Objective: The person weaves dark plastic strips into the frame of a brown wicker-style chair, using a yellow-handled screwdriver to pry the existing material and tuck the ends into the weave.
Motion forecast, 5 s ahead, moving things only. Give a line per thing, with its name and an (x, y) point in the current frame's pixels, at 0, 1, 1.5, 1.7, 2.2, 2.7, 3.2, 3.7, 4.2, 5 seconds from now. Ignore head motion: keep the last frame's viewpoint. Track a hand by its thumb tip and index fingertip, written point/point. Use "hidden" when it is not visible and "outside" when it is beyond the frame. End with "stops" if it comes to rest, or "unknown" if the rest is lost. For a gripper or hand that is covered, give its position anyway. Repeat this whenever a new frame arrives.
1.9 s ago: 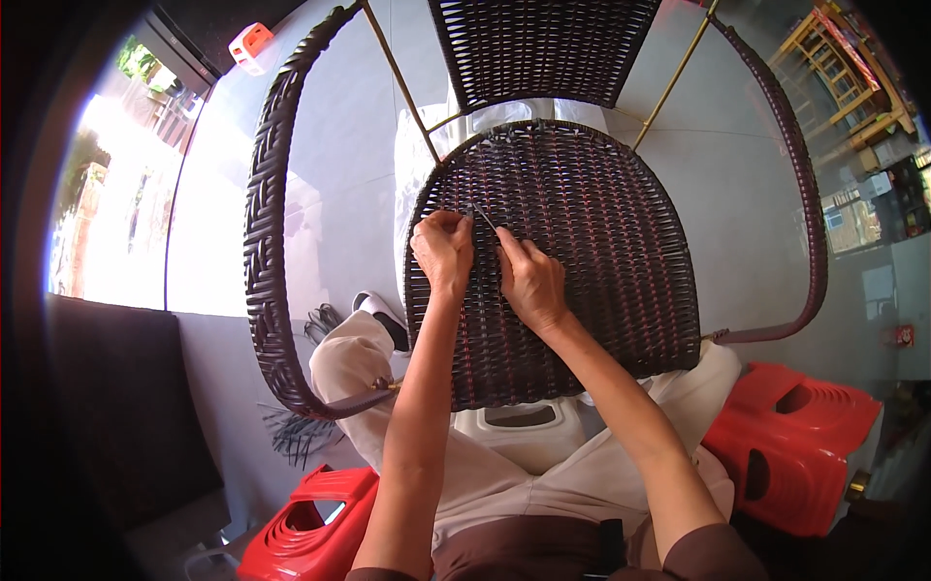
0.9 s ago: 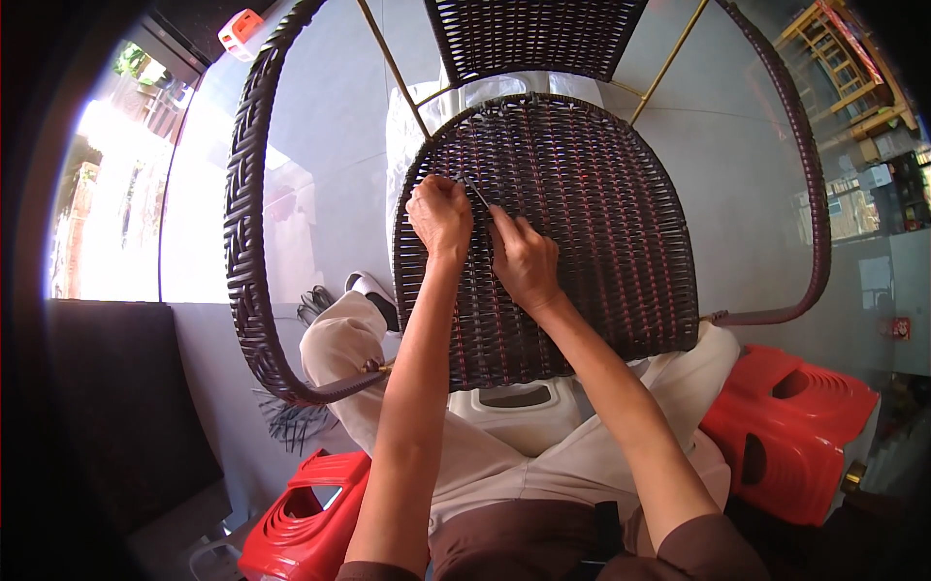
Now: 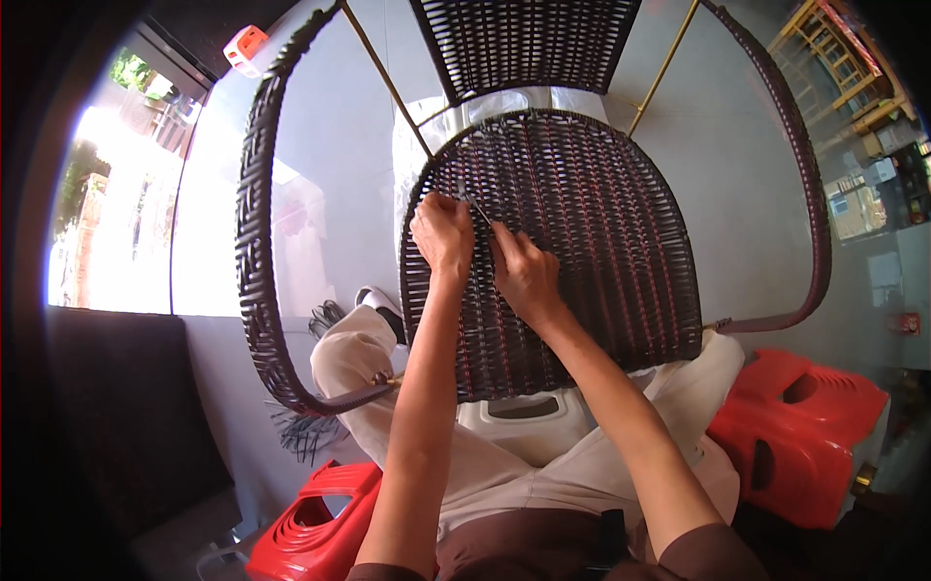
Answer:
yellow-handled screwdriver: (487, 219) (502, 230) (496, 229) (494, 231) (492, 230) (510, 236) (495, 214) (481, 212) stops
short dark plastic strip: (461, 200) hidden hidden hidden (455, 153) (434, 169) (449, 197) (454, 197) stops
left hand: (464, 204)/(451, 209) (455, 149)/(452, 154) (462, 137)/(459, 140) (467, 153)/(471, 159) (456, 160)/(462, 172) (439, 178)/(450, 188) (445, 195)/(455, 202) (449, 196)/(460, 205) (444, 189)/(453, 196) (450, 200)/(455, 214)
right hand: (501, 245)/(500, 226) (503, 247)/(501, 230) (505, 248)/(503, 232) (505, 250)/(502, 233) (497, 249)/(496, 230) (512, 250)/(515, 232) (499, 225)/(498, 210) (493, 236)/(493, 217) stops

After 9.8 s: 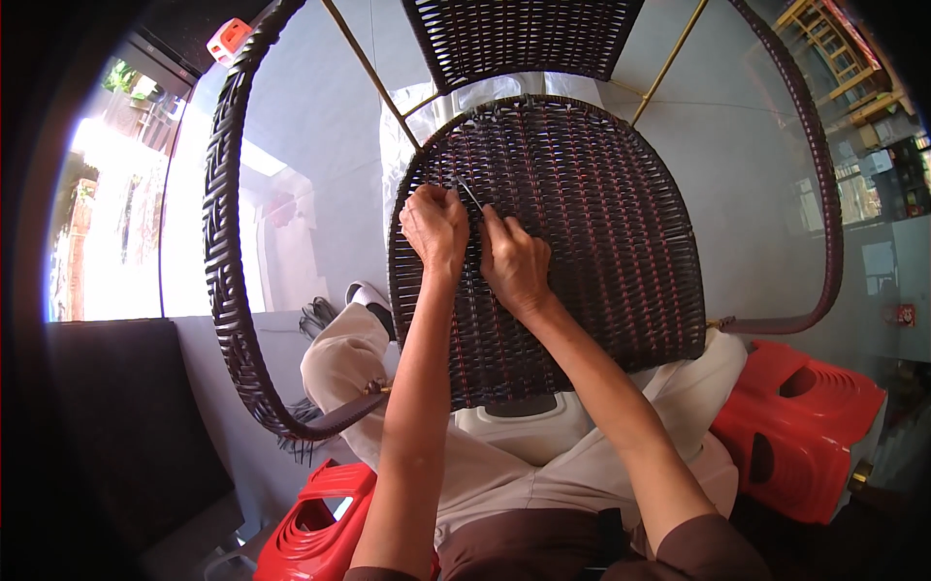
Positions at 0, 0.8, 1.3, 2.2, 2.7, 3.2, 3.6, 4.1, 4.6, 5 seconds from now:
yellow-handled screwdriver: (480, 205) (480, 206) (481, 209) (513, 200) (512, 199) (510, 201) (514, 200) (512, 200) (748, 342) (798, 333)
short dark plastic strip: (451, 187) (452, 183) (453, 186) (439, 157) (444, 139) (438, 130) (445, 131) (430, 125) (446, 163) (446, 163)
left hand: (451, 191)/(445, 200) (450, 184)/(443, 190) (454, 192)/(448, 196) (438, 170)/(436, 152) (440, 150)/(436, 151) (432, 128)/(429, 128) (444, 142)/(451, 147) (424, 131)/(424, 132) (256, 461)/(260, 422) (253, 375)/(314, 364)
right hand: (489, 228)/(491, 209) (492, 229)/(491, 207) (490, 227)/(492, 211) (515, 225)/(522, 205) (513, 222)/(521, 203) (513, 227)/(520, 207) (514, 224)/(521, 204) (513, 220)/(522, 203) (725, 338)/(723, 335) (798, 310)/(792, 301)

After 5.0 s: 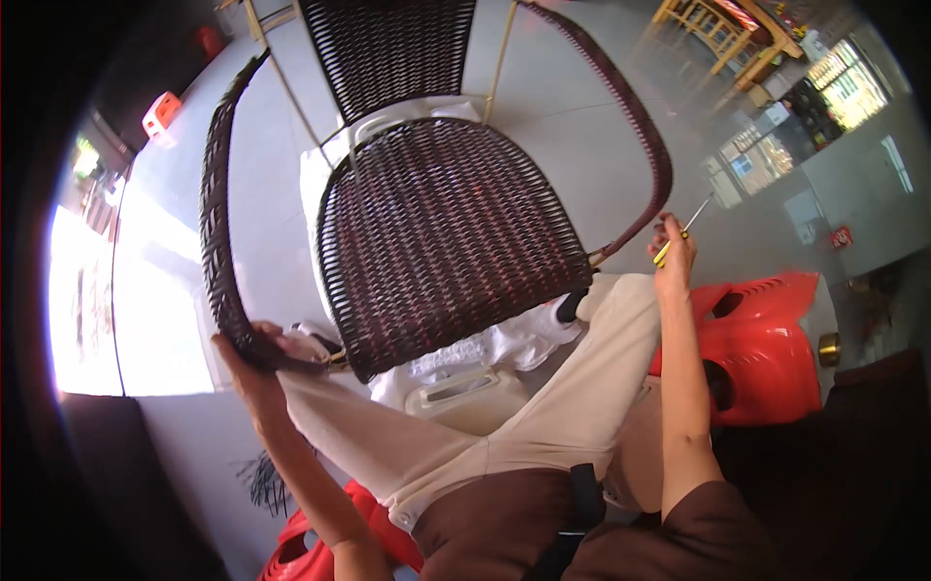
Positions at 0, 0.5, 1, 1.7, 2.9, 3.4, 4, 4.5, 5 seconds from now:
yellow-handled screwdriver: (679, 237) (650, 211) (663, 231) (511, 226) (516, 217) (517, 217) (513, 228) (504, 235) (504, 235)
brown wicker chair: (448, 241) (444, 241) (449, 249) (443, 233) (511, 217) (509, 215) (461, 236) (447, 241) (447, 241)
long dark plastic strip: hidden hidden hidden hidden hidden (290, 407) (182, 460) (125, 460) (148, 226)
left hand: (213, 336)/(262, 327) (244, 339)/(271, 357) (257, 387)/(282, 391) (279, 395)/(301, 390) (306, 419)/(302, 420) (292, 404)/(297, 408) (171, 458)/(176, 443) unknown
right hand: (668, 217)/(662, 215) (654, 190)/(652, 196) (671, 208)/(666, 214) (517, 240)/(520, 226) (536, 239)/(540, 212) (542, 237)/(545, 212) (539, 232)/(543, 208) (514, 324)/(505, 316) (425, 390)/(402, 382)

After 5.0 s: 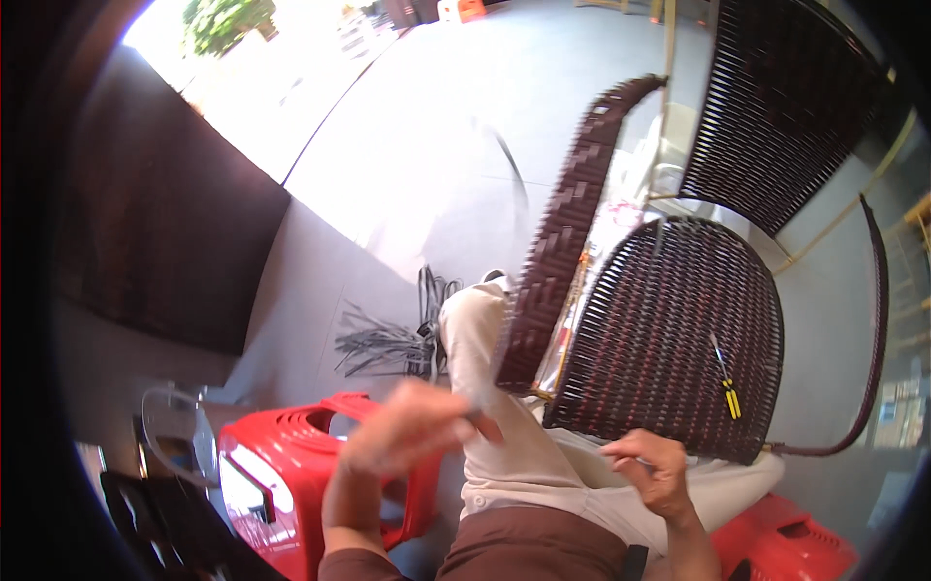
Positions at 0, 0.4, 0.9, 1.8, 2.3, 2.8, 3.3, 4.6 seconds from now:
long dark plastic strip: (509, 163) (621, 495) (676, 462) (655, 462) (678, 431) (660, 373) (658, 360) (661, 349)
left hand: (470, 438)/(482, 439) (551, 518)/(531, 515) (499, 489)/(513, 462) (651, 237)/(641, 236) (657, 240)/(652, 229) (662, 244)/(665, 250) (668, 240)/(662, 258) (668, 244)/(660, 243)
right hand: (614, 460)/(606, 443) (746, 405)/(708, 433) (771, 387)/(754, 386) (702, 389)/(694, 387) (717, 342)/(708, 338) (676, 257)/(673, 252) (672, 247)/(673, 242) (675, 260)/(673, 255)

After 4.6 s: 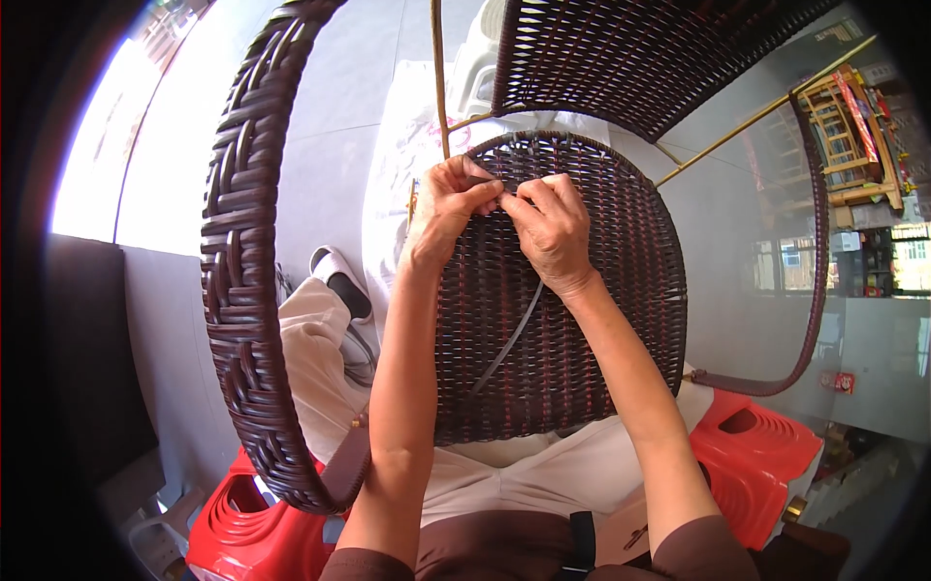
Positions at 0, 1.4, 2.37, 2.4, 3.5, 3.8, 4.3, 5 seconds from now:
short dark plastic strip: (480, 177) (492, 194) (497, 178) (499, 179) (499, 179) (495, 179) (495, 168) (491, 184)
long dark plastic strip: (521, 328) (540, 331) (534, 322) (535, 322) (526, 301) (527, 301) (514, 295) (522, 317)
left hand: (499, 182)/(488, 183) (498, 196)/(493, 197) (484, 171)/(485, 174) (484, 170)/(485, 173) (506, 191)/(502, 186) (500, 194)/(496, 189) (501, 185)/(497, 186) (493, 188)/(482, 192)
right hand: (515, 202)/(509, 197) (515, 193)/(502, 203) (513, 180)/(513, 191) (514, 180)/(515, 190) (517, 176)/(521, 172) (502, 177)/(502, 173) (500, 169)/(497, 173) (504, 195)/(504, 194)

